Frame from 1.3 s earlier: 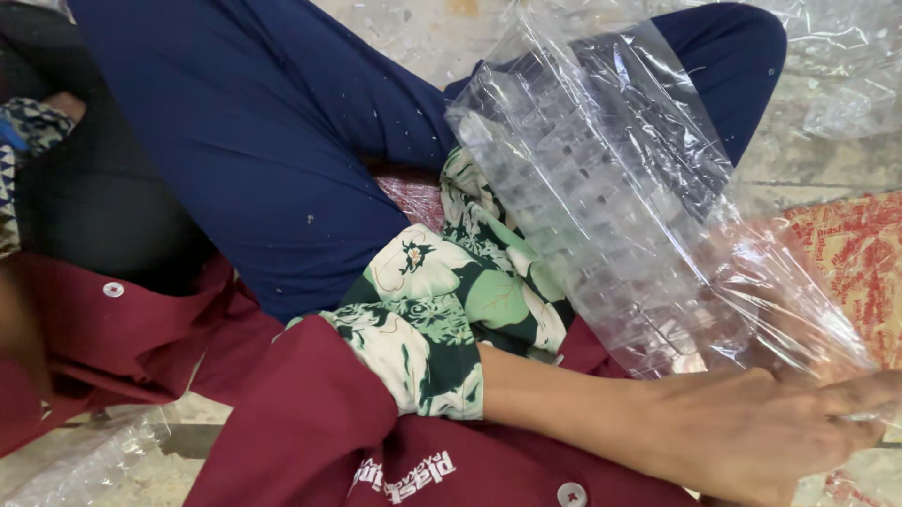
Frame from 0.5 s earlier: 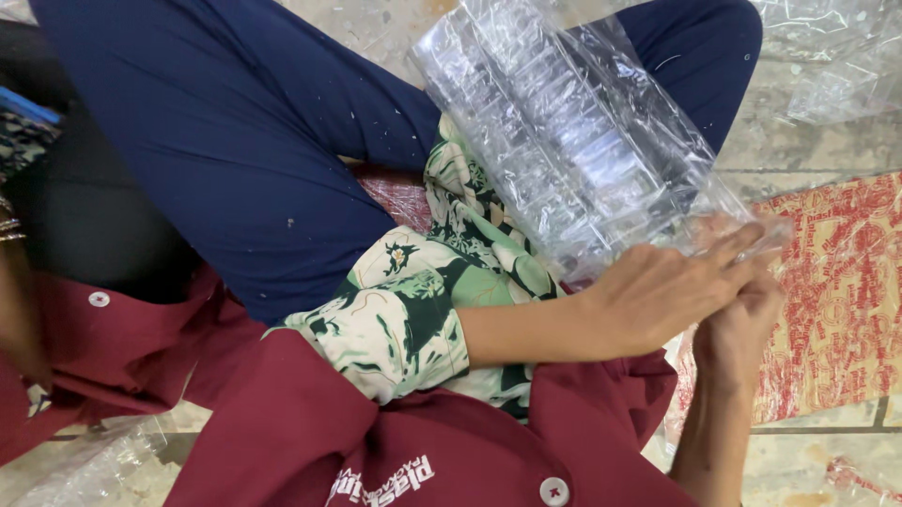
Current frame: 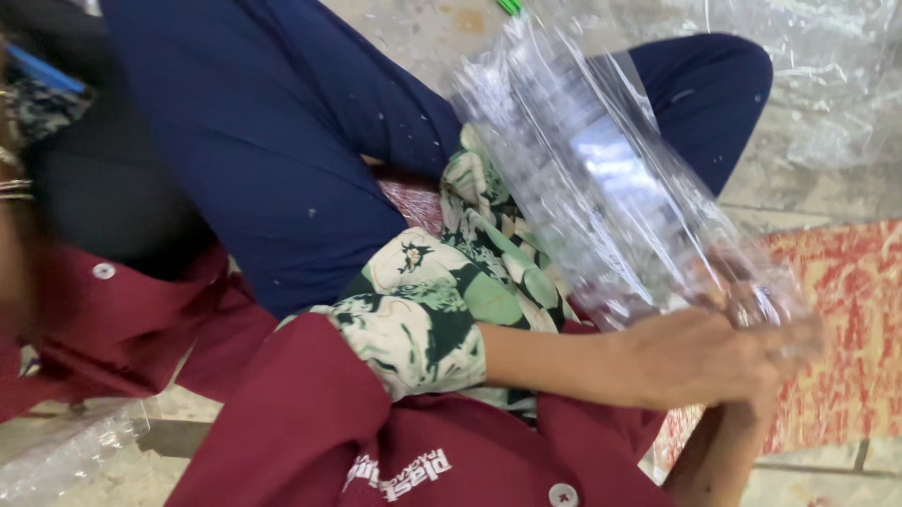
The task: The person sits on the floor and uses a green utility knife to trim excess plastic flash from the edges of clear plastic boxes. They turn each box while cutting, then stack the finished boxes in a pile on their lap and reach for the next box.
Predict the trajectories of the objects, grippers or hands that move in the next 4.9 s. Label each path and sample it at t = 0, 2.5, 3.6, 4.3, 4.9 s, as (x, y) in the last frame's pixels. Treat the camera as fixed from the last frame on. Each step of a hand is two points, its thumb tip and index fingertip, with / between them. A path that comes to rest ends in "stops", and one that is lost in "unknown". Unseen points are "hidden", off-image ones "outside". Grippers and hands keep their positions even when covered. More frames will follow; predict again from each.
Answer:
clear plastic bag of stacked boxes: (599, 190) (570, 191) (570, 237) stops
clear plastic box: hidden hidden outside (481, 4) (508, 57)
left hand: (742, 351)/(809, 347) (597, 212)/(635, 189) (476, 24)/outside (497, 40)/outside (508, 80)/outside
right hand: (746, 295)/(749, 277) outside outside (524, 9)/outside outside/(535, 5)

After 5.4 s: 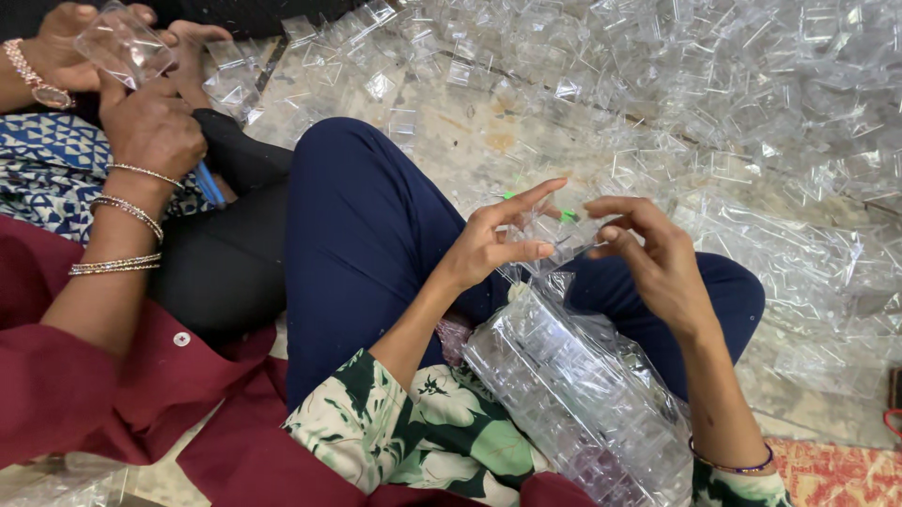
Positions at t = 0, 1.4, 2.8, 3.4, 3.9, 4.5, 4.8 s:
green utility knife: (543, 207) (543, 207) (593, 163) (594, 219) (598, 243) (679, 270) (688, 234)
clear plastic box: (560, 232) (555, 242) (520, 207) (537, 232) (543, 249) stops
left hand: (545, 253)/(557, 182) (548, 240)/(556, 183) (503, 193)/(518, 164) (515, 220)/(546, 196) (528, 238)/(557, 216) (531, 227)/(558, 208) (528, 231)/(563, 212)
right hand: (607, 230)/(594, 216) (595, 227)/(593, 206) (600, 173)/(591, 165) (605, 223)/(595, 204) (611, 249)/(601, 229) (677, 262)/(663, 252) (647, 249)/(642, 226)

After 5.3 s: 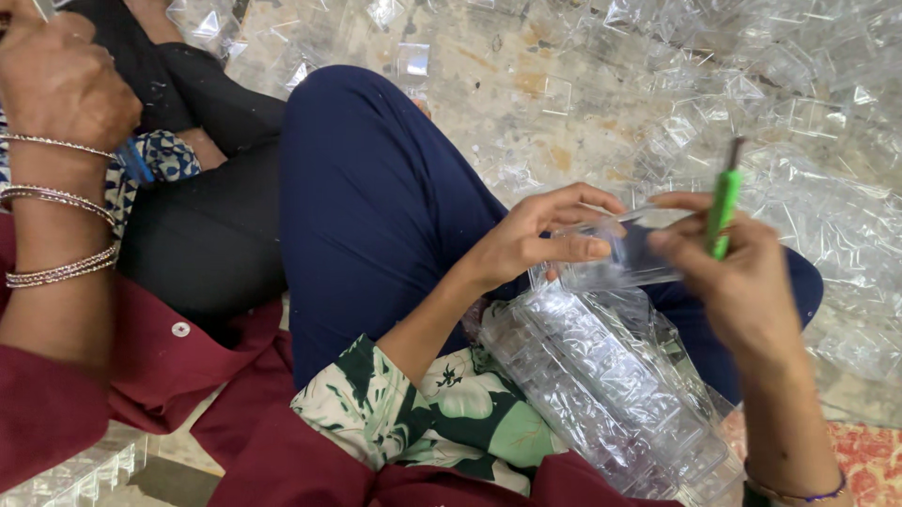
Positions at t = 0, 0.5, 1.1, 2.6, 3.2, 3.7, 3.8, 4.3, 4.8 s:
green utility knife: (724, 207) (890, 488) (777, 277) (773, 151) (574, 98) (691, 126) (689, 139) (669, 169) (682, 166)
clear plastic box: (606, 251) (564, 227) (601, 219) (586, 185) (619, 244) (574, 206) (578, 207) stops
clear plastic box: hidden hidden hidden hidden hidden (664, 118) (669, 135) (659, 148) (650, 174)
left hand: (594, 250)/(616, 211) (531, 160)/(586, 176) (565, 186)/(593, 189) (549, 181)/(571, 165) (599, 226)/(611, 207) (590, 212)/(570, 150) (592, 215)/(575, 149) (596, 224)/(583, 153) (594, 226)/(583, 151)
right hand: (663, 239)/(668, 200) (829, 504)/(831, 484) (730, 292)/(730, 268) (716, 170)/(719, 160) (553, 125)/(572, 69) (711, 126)/(667, 97) (725, 139)/(664, 105) (709, 159)/(637, 139) (654, 201)/(660, 134)

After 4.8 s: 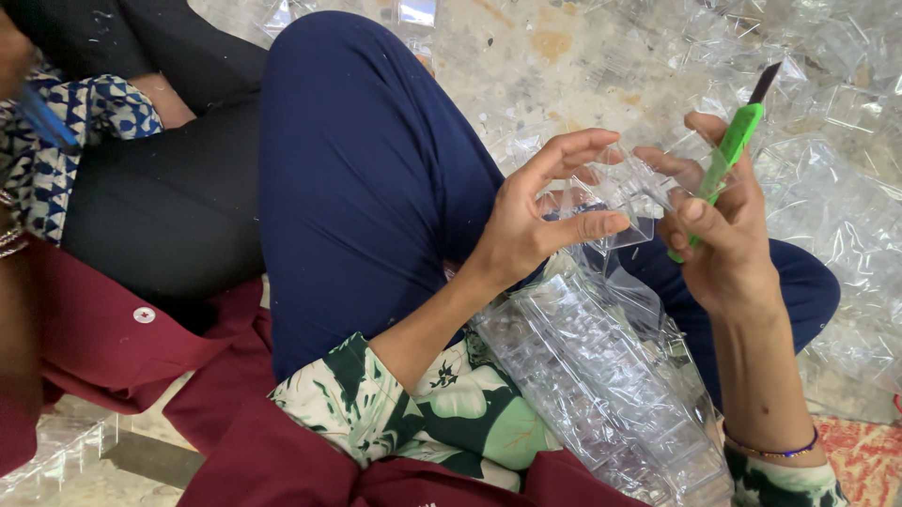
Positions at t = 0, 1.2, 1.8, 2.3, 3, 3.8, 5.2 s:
green utility knife: (722, 166) (737, 174) (745, 191) (714, 200) (690, 203) (688, 240) (778, 150)
clear plastic box: (603, 211) (600, 232) (603, 279) (583, 243) (575, 230) (588, 215) (556, 221)
clear plastic box: (684, 172) (629, 215) (637, 273) (629, 231) (623, 209) (642, 227) (597, 214)
left hand: (619, 232)/(613, 139) (586, 206)/(622, 168) (613, 262)/(646, 228) (595, 197)/(621, 181) (587, 190)/(603, 164) (604, 239)/(606, 174) (516, 137)/(585, 157)
right hand: (687, 206)/(699, 124) (713, 189)/(696, 172) (684, 217)/(674, 218) (691, 227)/(666, 172) (673, 215)/(666, 165) (683, 258)/(681, 229) (722, 175)/(718, 156)

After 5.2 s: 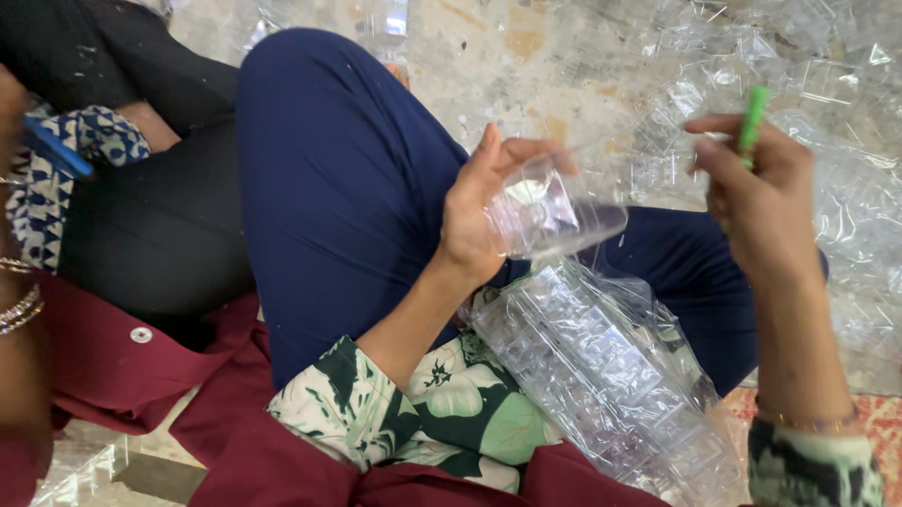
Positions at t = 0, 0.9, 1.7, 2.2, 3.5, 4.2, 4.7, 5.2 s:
green utility knife: (751, 124) (709, 173) (725, 220) (693, 233) (647, 331) (664, 324) (638, 321) (653, 333)
clear plastic box: (536, 211) (570, 213) (573, 314) (551, 301) (500, 377) stops
clear plastic box: (575, 201) (613, 193) (636, 254) (625, 257) (603, 337) (600, 349) stops
left hand: (489, 132)/(559, 146) (598, 214)/(587, 151) (585, 241)/(655, 230) (581, 241)/(640, 245) (576, 355)/(600, 343) (575, 352)/(599, 343) (572, 353)/(572, 353) (574, 354)/(598, 348)
right hand: (699, 154)/(694, 136) (639, 193)/(665, 178) (730, 222)/(730, 209) (697, 236)/(704, 226) (657, 334)/(650, 316) (672, 327)/(674, 319) (651, 327)/(645, 318) (653, 349)/(659, 325)

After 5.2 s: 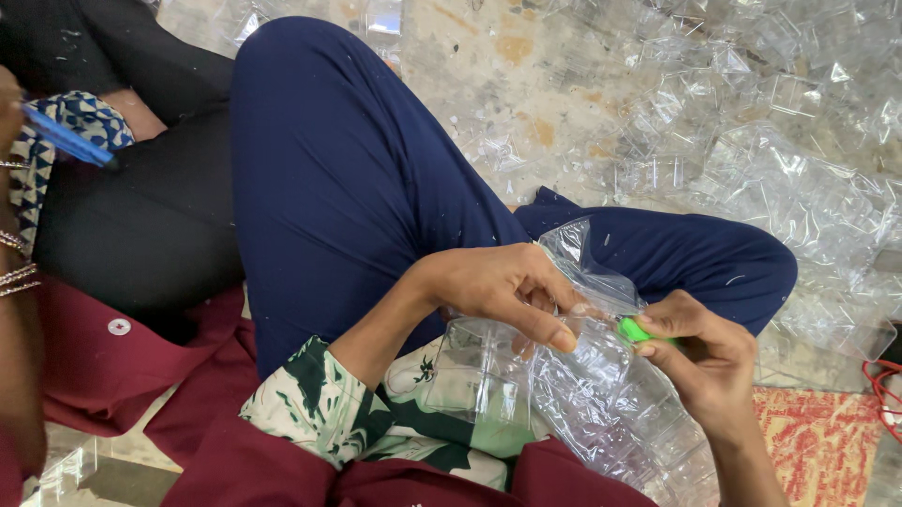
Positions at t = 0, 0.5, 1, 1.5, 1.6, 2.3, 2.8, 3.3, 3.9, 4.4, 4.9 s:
green utility knife: (636, 330) (646, 311) (630, 303) (672, 311) (716, 305) (583, 34) (502, 89) (461, 263) (511, 230) hidden hidden
clear plastic box: (489, 373) (497, 376) (489, 365) (486, 365) (487, 363) (397, 240) (340, 219) (382, 267) hidden hidden hidden
clear plastic box: (585, 345) (587, 336) (582, 337) (589, 338) (591, 336) (438, 88) (356, 60) (404, 140) hidden hidden hidden
left hand: (562, 345)/(585, 341) (566, 336)/(580, 334) (559, 334)/(566, 334) (564, 334)/(569, 336) (564, 336)/(569, 338) (355, 123)/(424, 46) (324, 165)/(331, 25) (388, 209)/(394, 91) (462, 218)/(465, 159) unknown
right hand: (636, 345)/(642, 321) (650, 320)/(658, 308) (645, 308)/(641, 298) (688, 316)/(676, 301) (682, 314)/(680, 285) (505, 40)/(514, 31) (498, 94)/(492, 122) (470, 255)/(476, 277) (501, 265)/(506, 218) unknown

